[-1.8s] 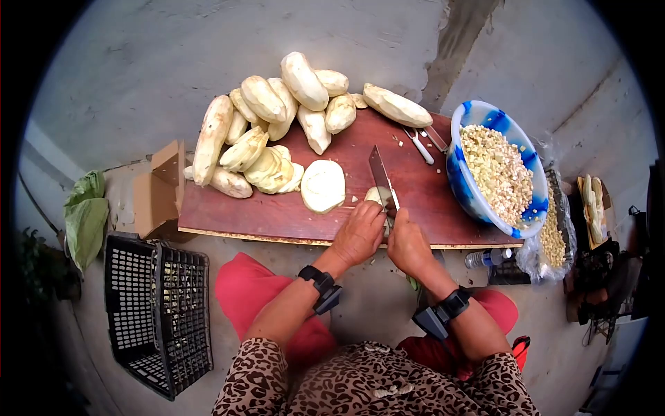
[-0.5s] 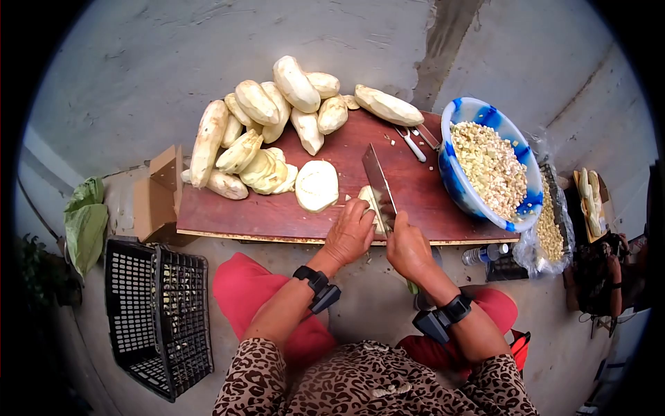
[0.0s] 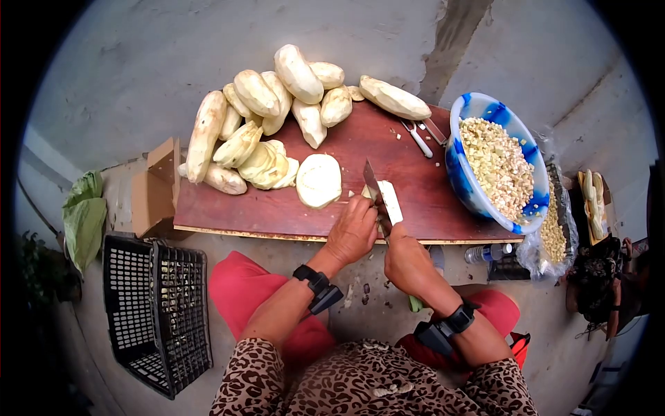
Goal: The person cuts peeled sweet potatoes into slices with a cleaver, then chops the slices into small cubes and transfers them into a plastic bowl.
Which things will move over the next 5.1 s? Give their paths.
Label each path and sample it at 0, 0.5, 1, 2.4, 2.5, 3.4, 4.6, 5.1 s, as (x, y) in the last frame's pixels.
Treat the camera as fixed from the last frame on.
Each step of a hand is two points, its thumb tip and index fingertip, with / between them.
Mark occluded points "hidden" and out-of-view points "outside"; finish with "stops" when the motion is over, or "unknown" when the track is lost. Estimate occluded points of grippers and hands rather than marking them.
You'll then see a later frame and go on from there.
steel cleaver with green handle: (377, 198) (381, 188) (376, 199) (376, 186) (388, 177) (433, 170) (400, 200) (392, 187)
left hand: (373, 226)/(375, 212) (368, 226)/(374, 211) (368, 225)/(372, 212) (360, 223)/(366, 210) (357, 220)/(366, 203) (369, 215)/(382, 190) (391, 225)/(391, 201) (391, 224)/(393, 201)
right hand: (392, 251)/(398, 240) (392, 234)/(400, 227) (395, 254)/(399, 244) (385, 233)/(393, 224) (395, 226)/(403, 217) (430, 221)/(443, 214) (418, 244)/(421, 239) (407, 233)/(411, 226)

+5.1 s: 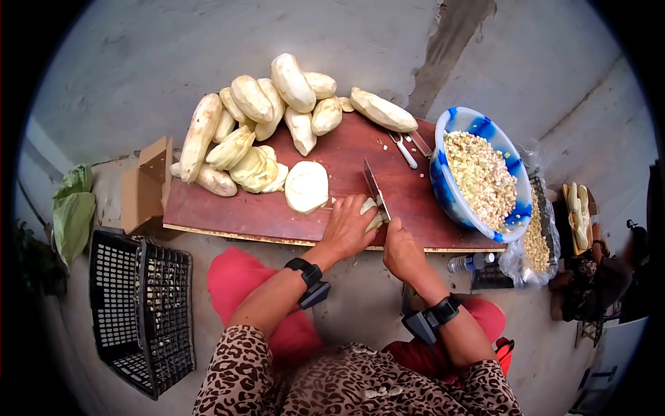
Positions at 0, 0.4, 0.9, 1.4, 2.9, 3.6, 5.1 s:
steel cleaver with green handle: (377, 194) (384, 194) (377, 202) (375, 192) (373, 208) (373, 198) (363, 205)
left hand: (375, 230)/(377, 208) (373, 231)/(375, 208) (374, 227)/(372, 206) (372, 230)/(370, 206) (367, 232)/(366, 210) (364, 233)/(367, 211) (360, 234)/(361, 212)
right hand: (390, 239)/(394, 233) (394, 237)/(399, 235) (397, 247)/(399, 241) (386, 232)/(392, 226) (391, 248)/(396, 244) (385, 239)/(391, 236) (377, 251)/(379, 240)

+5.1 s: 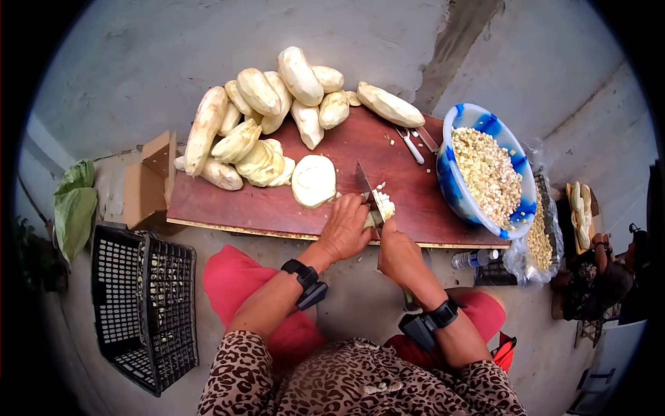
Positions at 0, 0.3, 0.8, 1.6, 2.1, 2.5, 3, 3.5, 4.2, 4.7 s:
left hand: (368, 229)/(368, 207) (366, 231)/(368, 209) (364, 231)/(364, 209) (359, 232)/(359, 209) (359, 232)/(361, 210) (356, 233)/(357, 210) (353, 230)/(356, 211) (363, 224)/(366, 205) stops
right hand: (384, 246)/(387, 235) (383, 232)/(390, 223) (392, 253)/(396, 241) (388, 247)/(393, 241) (377, 244)/(380, 234) (384, 240)/(389, 235) (379, 250)/(380, 241) (385, 236)/(390, 230) (394, 252)/(395, 243) (382, 234)/(387, 229)

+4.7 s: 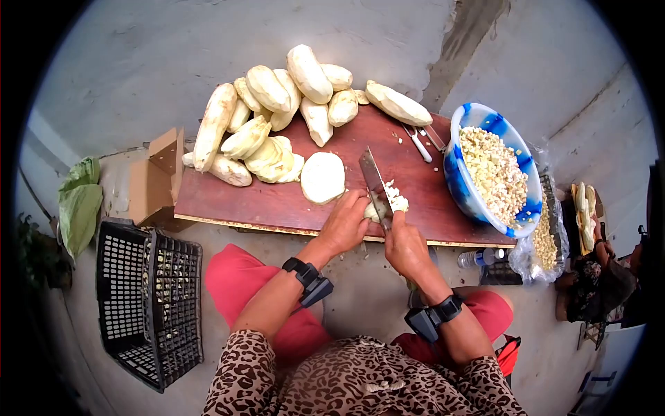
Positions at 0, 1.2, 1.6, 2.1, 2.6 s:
steel cleaver with green handle: (377, 190) (374, 191) (372, 197) (392, 186) (399, 193)
bunch of pale sweet potato pieces: (388, 205) (389, 203) (390, 202) (373, 204) (375, 189)
left hand: (367, 219)/(369, 201) (364, 218)/(364, 201) (362, 220)/(366, 205) (360, 218)/(367, 205) (376, 184)/(362, 170)

